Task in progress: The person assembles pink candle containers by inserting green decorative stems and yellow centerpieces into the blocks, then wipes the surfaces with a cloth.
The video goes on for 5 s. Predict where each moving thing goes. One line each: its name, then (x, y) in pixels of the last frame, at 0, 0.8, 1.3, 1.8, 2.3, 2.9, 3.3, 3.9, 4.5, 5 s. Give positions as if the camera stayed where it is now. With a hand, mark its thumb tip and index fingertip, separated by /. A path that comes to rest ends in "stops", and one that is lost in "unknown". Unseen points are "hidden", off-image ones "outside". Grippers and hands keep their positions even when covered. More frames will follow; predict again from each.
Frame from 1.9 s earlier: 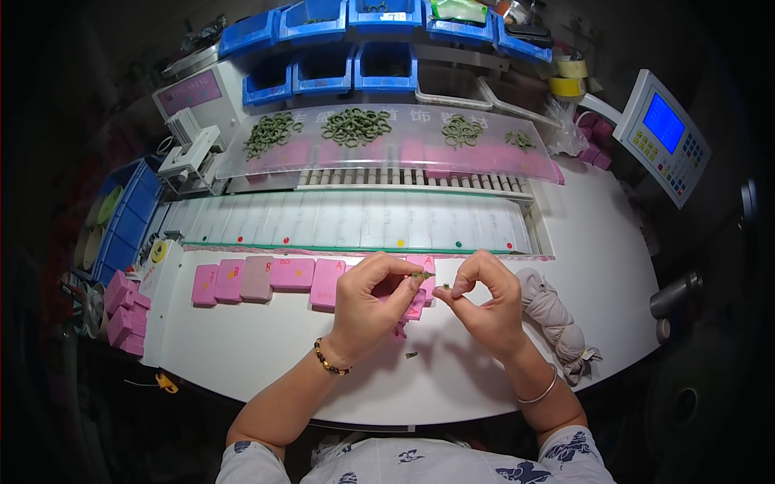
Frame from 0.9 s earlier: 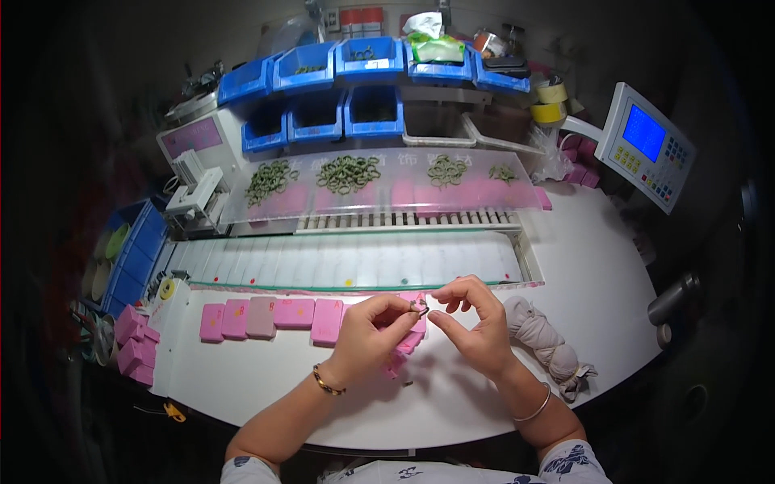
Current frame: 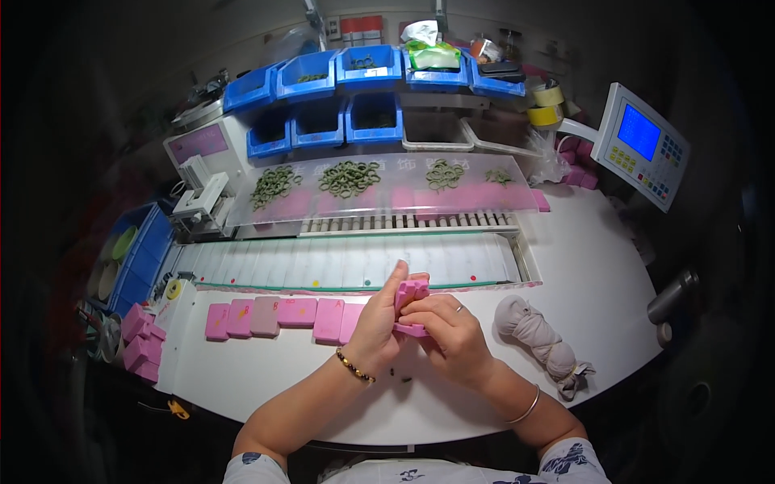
white cloth powder pouch: (539, 341) (521, 325) (415, 346) (383, 367) (379, 377) (495, 339) stops
pink rubber mold: (411, 306) (382, 345) (400, 355) (374, 375) (349, 351) (356, 327) (369, 347) (287, 259) (253, 256) (253, 256)
left hand: (402, 266)/(425, 277) (379, 287)/(421, 312) (394, 300)/(426, 308) (369, 307)/(406, 298) (341, 312)/(368, 288) (361, 296)/(376, 299) (385, 343)/(387, 320) (301, 265)/(286, 257) (423, 316)/(429, 280) (417, 333)/(415, 278)
right hand: (420, 332)/(406, 317) (527, 331)/(521, 295) (453, 367)/(411, 342) (430, 380)/(388, 358) (436, 390)/(389, 367) (457, 328)/(452, 291) (405, 342)/(406, 325) (408, 339)/(405, 285) (412, 336)/(427, 256) (426, 315)/(413, 288)

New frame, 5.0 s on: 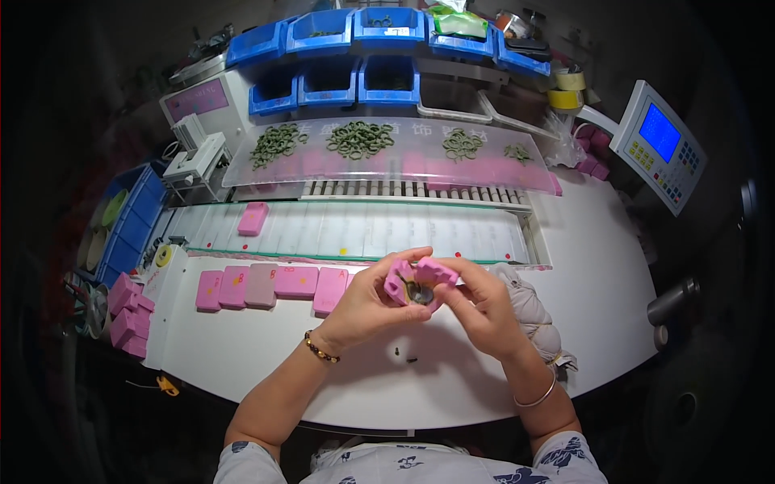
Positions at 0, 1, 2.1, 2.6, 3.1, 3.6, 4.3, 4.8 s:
pink rubber mold: (419, 282) (399, 324) (399, 334) (408, 336) (407, 334) (403, 342) (407, 319) (409, 320)
green wax ring: (419, 293) (392, 320) (444, 276) (429, 283) (430, 279) (419, 283) (425, 287) (427, 291)
left hand: (430, 312)/(429, 252) (390, 268)/(397, 288) (398, 257)/(412, 277) (425, 293)/(424, 284) (421, 286)/(424, 278) (420, 289)/(431, 299) (417, 291)/(424, 281) (414, 295)/(423, 284)
right hand: (440, 292)/(428, 263) (400, 319)/(404, 302) (457, 271)/(461, 266) (441, 290)/(448, 286) (439, 291)/(447, 285) (426, 309)/(433, 304) (434, 297)/(438, 280) (439, 293)/(441, 287)

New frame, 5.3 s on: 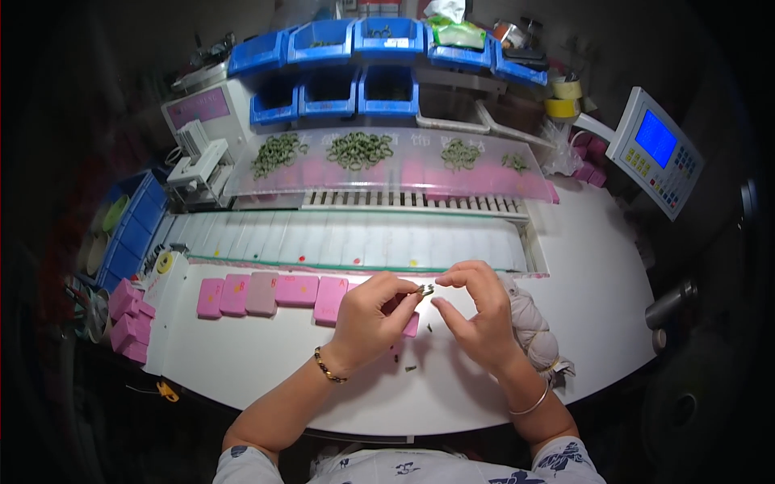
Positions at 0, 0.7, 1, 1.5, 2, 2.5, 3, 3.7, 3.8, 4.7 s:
white cloth powder pouch: (533, 329) (533, 329) (533, 329) (533, 329) (511, 287) (444, 328) (492, 308) (526, 331) stops
pink rubber mold: (407, 322) (470, 271) (448, 323) (399, 326) (400, 343) (385, 337) (354, 291) (385, 298) (378, 295) (198, 231)
pink rubber mold: hidden hidden (388, 319) (388, 319) (388, 319) (388, 319) (388, 319) (388, 319) (391, 315) (416, 281)
left hand: (417, 295)/(416, 291) (475, 227)/(478, 240) (430, 274)/(454, 289) (388, 266)/(428, 291) (386, 283)/(426, 297) (368, 277)/(407, 274) (326, 249)/(374, 270) (387, 302)/(358, 278) (401, 308)/(379, 281) (402, 257)/(427, 262)
right hand: (442, 300)/(447, 284) (484, 323)/(494, 291) (457, 341)/(445, 323) (441, 373)/(420, 364) (524, 300)/(517, 254) (461, 347)/(444, 312) (509, 319)/(488, 290) (408, 285)/(414, 274) (402, 278)/(405, 269) (416, 315)/(434, 240)

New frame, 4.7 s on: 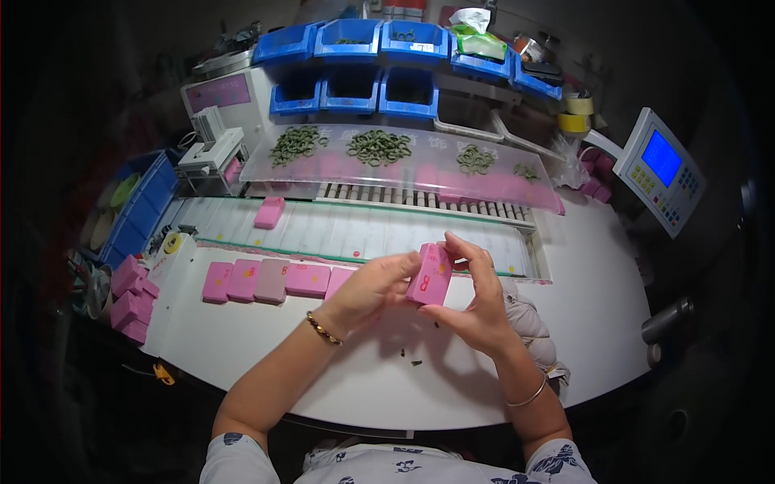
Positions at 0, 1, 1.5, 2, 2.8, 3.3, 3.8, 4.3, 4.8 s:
pink rubber mold: (430, 275) (434, 296) (436, 305) (439, 317) stops
pink rubber mold: hidden (379, 302) (431, 298) (433, 305) (418, 271) (429, 311) (400, 325) (386, 299) (408, 338)
green wax ring: hidden hidden hidden hidden (427, 282) (412, 300) (397, 318) (408, 305) (423, 283)
left hand: (415, 251)/(437, 259) (379, 324)/(391, 272) (428, 328)/(443, 250) (440, 341)/(444, 259) (424, 287)/(414, 249) (418, 280)/(437, 278) (395, 273)/(406, 296) (363, 243)/(383, 269) (425, 290)/(431, 293)
right hand: (425, 310)/(447, 237) (437, 289)/(459, 290) (443, 283)/(432, 276) (424, 334)/(433, 289) (439, 293)/(438, 280) (433, 310)/(442, 272) (411, 319)/(411, 296) (424, 314)/(428, 307) (442, 308)/(441, 305)

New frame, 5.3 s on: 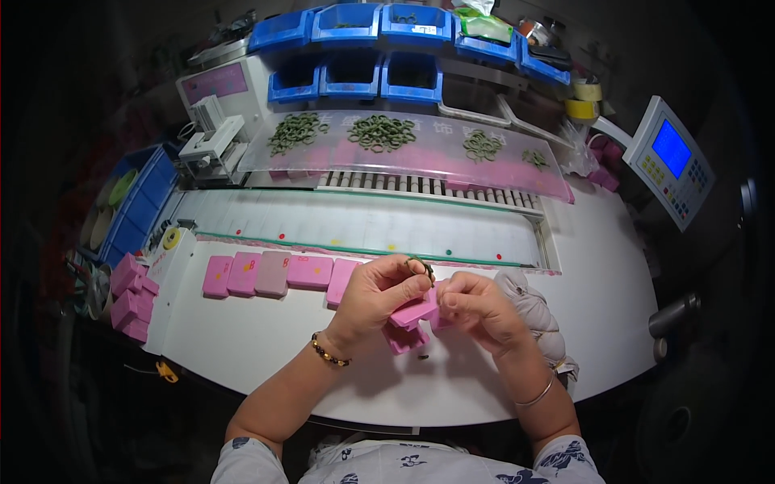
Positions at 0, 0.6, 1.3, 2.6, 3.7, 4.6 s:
white cloth powder pouch: (536, 323) (536, 323) (536, 323) (469, 307) (442, 340) (517, 301)
pink rubber mold: (411, 324) (420, 313) (414, 319) (438, 336) (423, 321) (415, 310)
green wax ring: (420, 270) (434, 286) (450, 278) hidden hidden hidden
left hand: (425, 280)/(425, 278) (424, 287)/(427, 281) (436, 280)/(432, 277) (432, 251)/(456, 274) (410, 291)/(425, 269) (393, 242)/(412, 260)
right hand: (447, 299)/(446, 299) (448, 294)/(449, 280) (463, 285)/(467, 272) (484, 328)/(458, 301) (470, 362)/(436, 338) (528, 315)/(519, 281)

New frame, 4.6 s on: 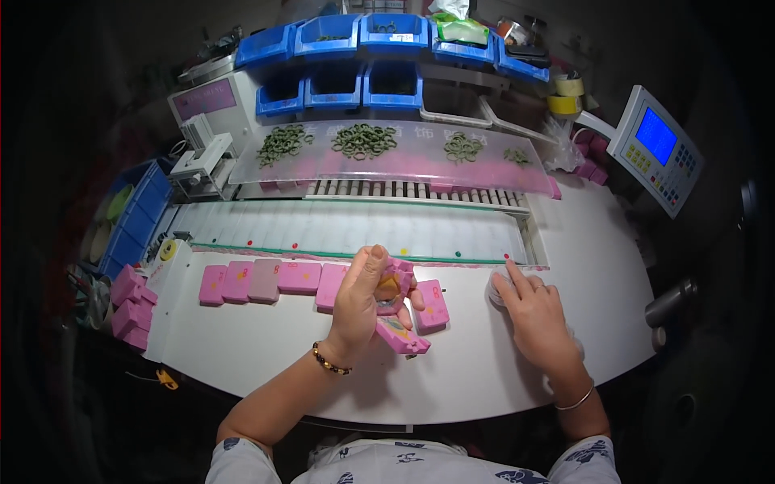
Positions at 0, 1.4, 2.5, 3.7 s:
white cloth powder pouch: (501, 296) (532, 318) stops
pink rubber mold: (396, 309) (425, 301) (303, 213) (247, 216)
pink rubber mold: (331, 287) (331, 287) (363, 272) (369, 284)
left hand: (370, 245)/(392, 261) (403, 298)/(411, 295) (340, 214)/(327, 212) (343, 234)/(370, 245)
right hand: (514, 310)/(502, 277) (430, 318)/(446, 266) (369, 301)/(372, 241) (372, 328)/(377, 312)

